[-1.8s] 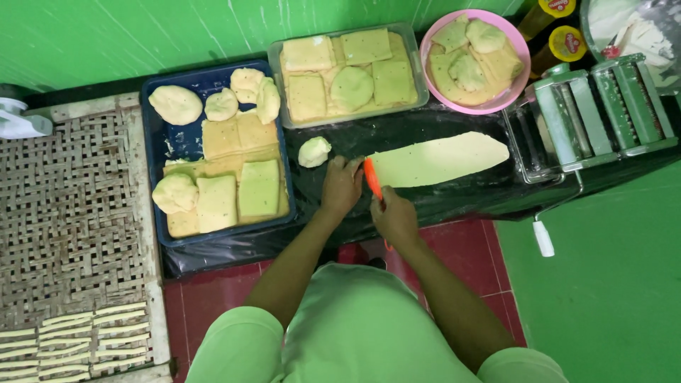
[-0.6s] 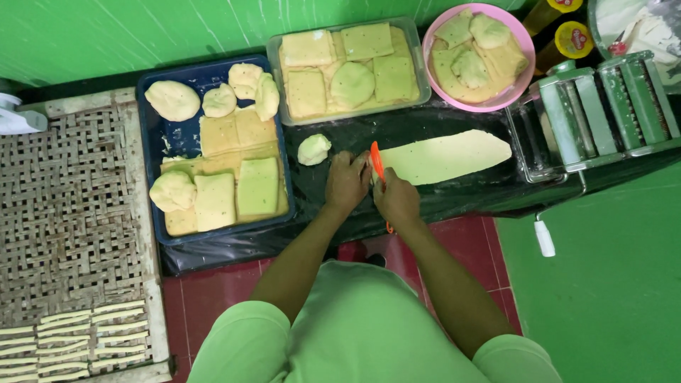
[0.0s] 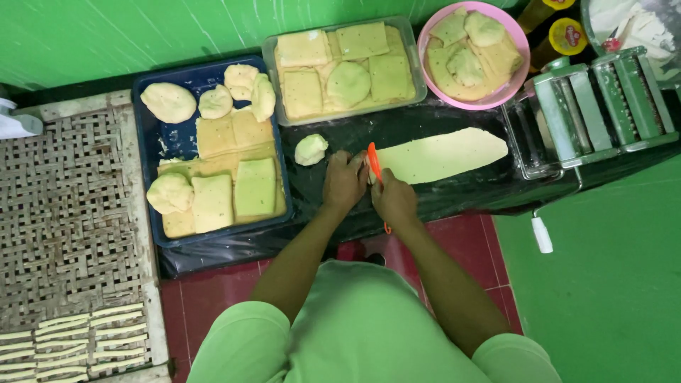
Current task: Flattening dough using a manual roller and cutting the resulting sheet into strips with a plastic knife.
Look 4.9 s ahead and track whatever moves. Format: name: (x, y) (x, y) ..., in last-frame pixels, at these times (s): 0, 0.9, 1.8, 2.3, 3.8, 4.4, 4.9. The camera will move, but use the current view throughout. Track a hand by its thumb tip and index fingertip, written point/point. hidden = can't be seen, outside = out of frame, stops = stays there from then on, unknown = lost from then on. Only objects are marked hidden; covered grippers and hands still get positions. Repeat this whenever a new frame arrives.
orange plastic knife: (377, 169) (380, 179) (383, 185) (380, 186) (378, 179) (381, 179) (378, 173)
right hand: (376, 182)/(382, 184) (378, 192)/(385, 199) (382, 199)/(388, 203) (380, 201)/(386, 204) (380, 197)/(385, 199) (380, 196)/(387, 200) (378, 188)/(383, 193)

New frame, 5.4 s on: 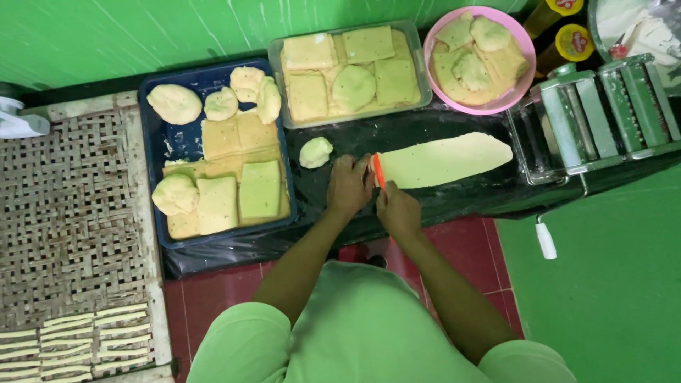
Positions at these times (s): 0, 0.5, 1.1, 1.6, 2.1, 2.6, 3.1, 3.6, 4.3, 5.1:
orange plastic knife: (380, 178) (379, 170) (388, 172) (383, 169) (382, 168) (384, 172) (389, 182) (386, 182) (391, 189) (387, 190)
right hand: (381, 194)/(386, 195) (377, 182)/(384, 181) (387, 186)/(394, 187) (383, 183)/(388, 183) (383, 182)/(387, 184) (384, 186)/(390, 186) (388, 198)/(394, 200) (385, 198)/(390, 200) (388, 205)/(397, 210) (389, 207)/(393, 212)

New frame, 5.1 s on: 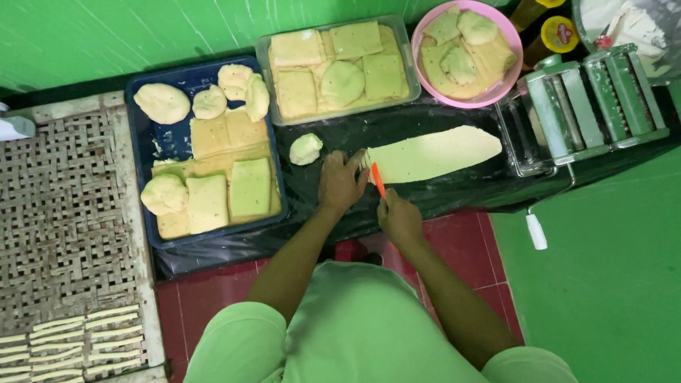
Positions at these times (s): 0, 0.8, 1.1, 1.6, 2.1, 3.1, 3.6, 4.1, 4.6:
orange plastic knife: (380, 186) (372, 159) (383, 195) (382, 165) (378, 164) (383, 173) (381, 174) (382, 174) (386, 182)
right hand: (382, 203)/(386, 208) (370, 173)/(376, 176) (383, 211)/(390, 217) (380, 180)/(386, 180) (378, 177)/(384, 179) (382, 188)/(389, 192) (379, 191)/(385, 192) (383, 191)/(388, 193) (384, 200)/(391, 205)

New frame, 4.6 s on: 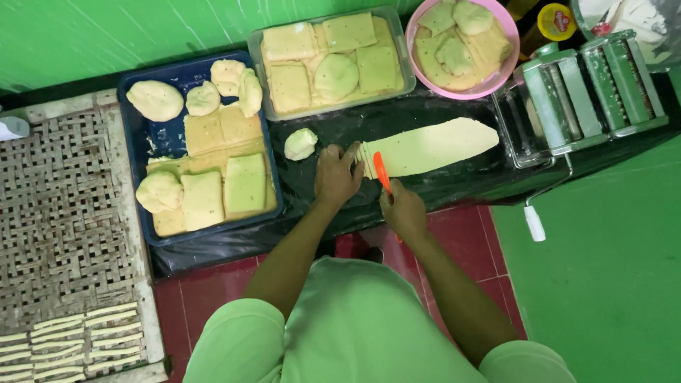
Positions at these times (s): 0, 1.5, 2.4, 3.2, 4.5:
orange plastic knife: (383, 177) (378, 170) (389, 169) (379, 153) (385, 169)
left hand: (362, 164)/(358, 144) (375, 200)/(356, 136) stops
right hand: (382, 194)/(389, 199) (379, 186)/(384, 189) (387, 185)/(392, 190) (378, 170)/(384, 169) (384, 184)/(391, 191)

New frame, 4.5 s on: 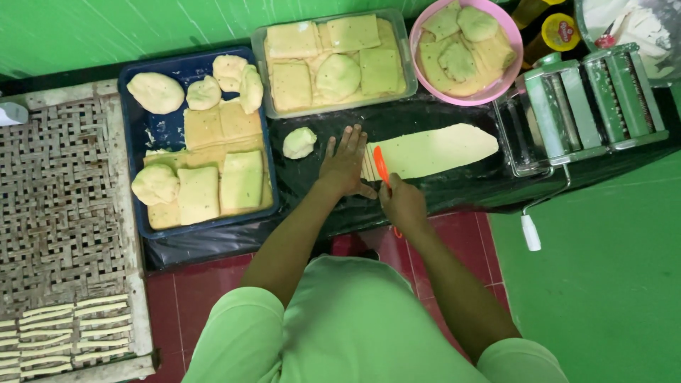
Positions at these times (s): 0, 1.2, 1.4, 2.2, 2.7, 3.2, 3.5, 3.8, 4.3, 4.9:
orange plastic knife: (383, 171) (385, 178) (385, 180) (383, 183) (375, 158) (387, 193) (386, 161) (380, 156) stops
right hand: (381, 185)/(389, 193) (384, 194)/(391, 200) (383, 195)/(389, 200) (383, 200)/(389, 204) (376, 176)/(381, 177) (388, 210)/(393, 213) (384, 177)/(392, 180) (379, 170)/(386, 173) stops

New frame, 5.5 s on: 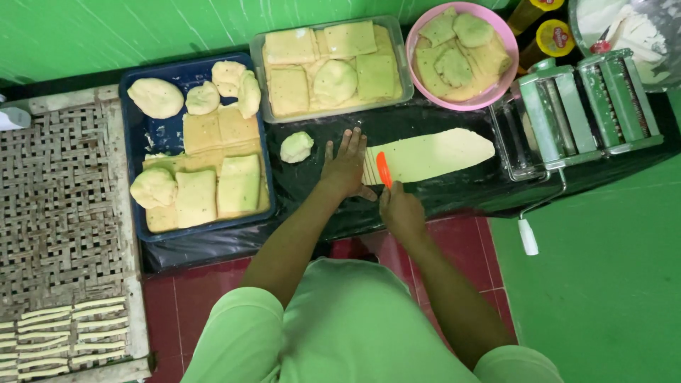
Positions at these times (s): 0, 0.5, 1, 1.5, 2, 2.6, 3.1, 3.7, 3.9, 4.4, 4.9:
orange plastic knife: (385, 176) (383, 174) (381, 175) (388, 180) (384, 180) (383, 178) (378, 161) (387, 160) (382, 158) (382, 157) (387, 156)
right hand: (384, 191)/(390, 199) (382, 192)/(388, 197) (380, 193)/(387, 194) (387, 196)/(394, 203) (386, 198)/(390, 205) (383, 196)/(388, 203) (376, 181)/(385, 180) (384, 179)/(393, 178) (381, 175)/(389, 177) (381, 175)/(389, 174) (385, 171)/(392, 176)

